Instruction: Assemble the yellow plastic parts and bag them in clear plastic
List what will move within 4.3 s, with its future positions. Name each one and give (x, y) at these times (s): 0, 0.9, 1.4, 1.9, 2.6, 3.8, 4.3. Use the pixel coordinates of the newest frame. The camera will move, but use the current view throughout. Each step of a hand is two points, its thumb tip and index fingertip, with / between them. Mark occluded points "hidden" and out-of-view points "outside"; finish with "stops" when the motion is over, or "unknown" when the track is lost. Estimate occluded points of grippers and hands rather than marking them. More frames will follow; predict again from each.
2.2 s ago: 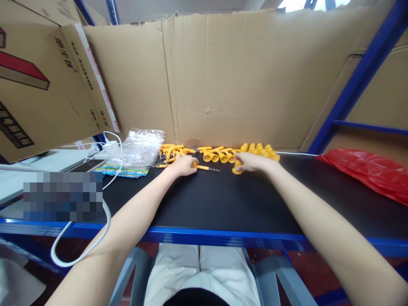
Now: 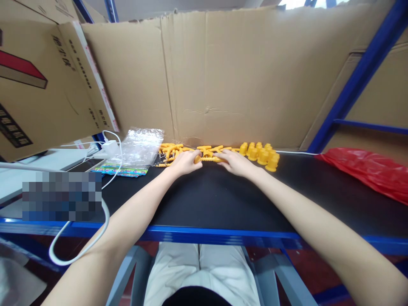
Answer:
right hand: (220, 162)/(213, 155) (218, 157)/(219, 151) (219, 150)/(220, 160) (220, 150)/(220, 160) (222, 153)/(221, 154) stops

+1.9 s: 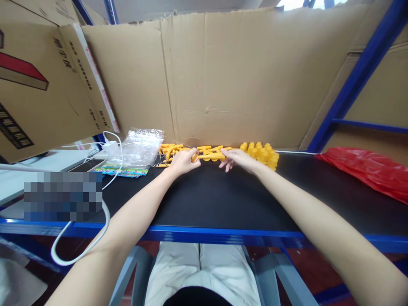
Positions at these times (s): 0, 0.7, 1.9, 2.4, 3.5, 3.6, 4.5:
yellow T-handle corkscrew: (201, 156) (202, 157) (201, 155) (201, 156) (209, 141) (207, 141) (199, 148)
yellow bell-shaped plastic sleeve: (217, 156) (219, 157) (216, 154) (216, 155) (221, 145) (217, 149) (199, 155)
left hand: (196, 161)/(199, 155) (197, 161)/(200, 156) (196, 160)/(199, 154) (197, 160)/(199, 154) (188, 159)/(190, 150) (187, 162)/(188, 156) (187, 163)/(187, 161)
right hand: (220, 150)/(220, 160) (221, 154)/(221, 154) (219, 155)/(220, 157) (219, 154)/(218, 156) (218, 151)/(220, 143) (214, 153)/(214, 145) (203, 161)/(201, 148)

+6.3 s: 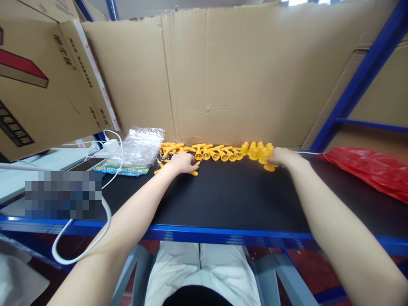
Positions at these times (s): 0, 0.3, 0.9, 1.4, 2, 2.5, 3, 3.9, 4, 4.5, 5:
yellow T-handle corkscrew: (194, 169) (195, 167) (201, 163) (205, 158) (206, 156) (206, 158) (207, 158) (204, 155) stops
yellow bell-shaped plastic sleeve: (270, 164) (244, 164) (227, 162) (224, 159) (225, 157) (224, 159) (225, 159) (219, 155) stops
left hand: (199, 166)/(193, 165) (195, 168)/(191, 167) (196, 166)/(198, 164) (202, 165)/(205, 156) (205, 160)/(204, 155) (203, 161)/(204, 156) (203, 161)/(204, 158) (201, 159)/(202, 154) stops
right hand: (263, 160)/(268, 158) (240, 169)/(246, 166) (229, 166)/(224, 161) (223, 162)/(219, 157) (223, 160)/(218, 154) (223, 163)/(218, 156) (223, 164)/(218, 156) (223, 157)/(224, 157) (224, 154)/(223, 158) (225, 155)/(226, 154) (224, 159)/(225, 150)

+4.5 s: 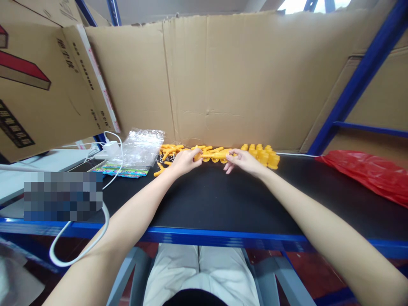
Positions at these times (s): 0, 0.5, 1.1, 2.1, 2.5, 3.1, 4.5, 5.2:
yellow T-handle corkscrew: (203, 156) (203, 156) (204, 156) (204, 156) (203, 157) (206, 144) (193, 149) (193, 148)
yellow bell-shaped plastic sleeve: (220, 155) (220, 155) (220, 155) (220, 156) (219, 157) (219, 146) (192, 156) (191, 156)
left hand: (201, 159)/(202, 154) (200, 160)/(201, 155) (201, 160)/(202, 155) (200, 161)/(202, 155) (201, 161)/(202, 155) (185, 155)/(185, 151) (183, 164)/(182, 159) (181, 164)/(181, 162)
right hand: (224, 157)/(225, 157) (223, 161)/(225, 152) (223, 160)/(223, 153) (222, 160)/(222, 155) (222, 157)/(222, 159) (216, 151)/(221, 143) (194, 159)/(191, 155) (194, 159)/(191, 155)

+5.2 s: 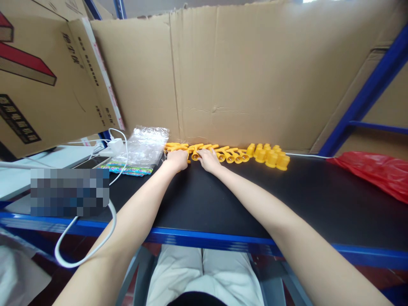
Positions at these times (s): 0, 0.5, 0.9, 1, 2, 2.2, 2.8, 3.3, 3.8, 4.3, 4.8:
yellow T-handle corkscrew: (184, 154) (190, 138) (180, 141) (177, 142) (168, 144) (172, 144) (182, 146) (186, 150) (194, 152) (205, 154) (206, 155)
yellow bell-shaped plastic sleeve: hidden hidden hidden hidden hidden (261, 155) (260, 155) (245, 165) (229, 158) (223, 155) (223, 155)
left hand: (185, 162)/(186, 161) (190, 140)/(188, 142) unknown
right hand: (199, 158)/(196, 153) (200, 157)/(198, 155) (197, 157)/(196, 155) (196, 153)/(195, 154) (181, 166)/(179, 164) (189, 165)/(185, 160) (264, 155)/(263, 153) (242, 163)/(248, 162) (232, 161)/(229, 157) (223, 160)/(220, 154) (222, 160)/(218, 154)

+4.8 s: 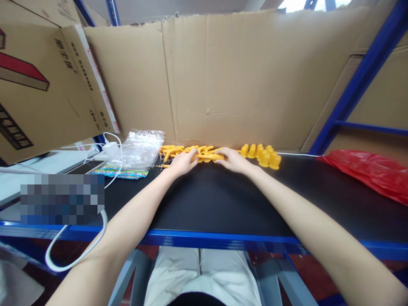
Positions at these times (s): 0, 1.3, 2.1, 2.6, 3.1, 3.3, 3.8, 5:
right hand: (217, 161)/(213, 155) (218, 158)/(220, 155) (219, 157)/(221, 156) (219, 149)/(219, 161) (219, 158)/(218, 157) (219, 151)/(219, 160) (219, 159)/(218, 154) (218, 152)/(218, 161)

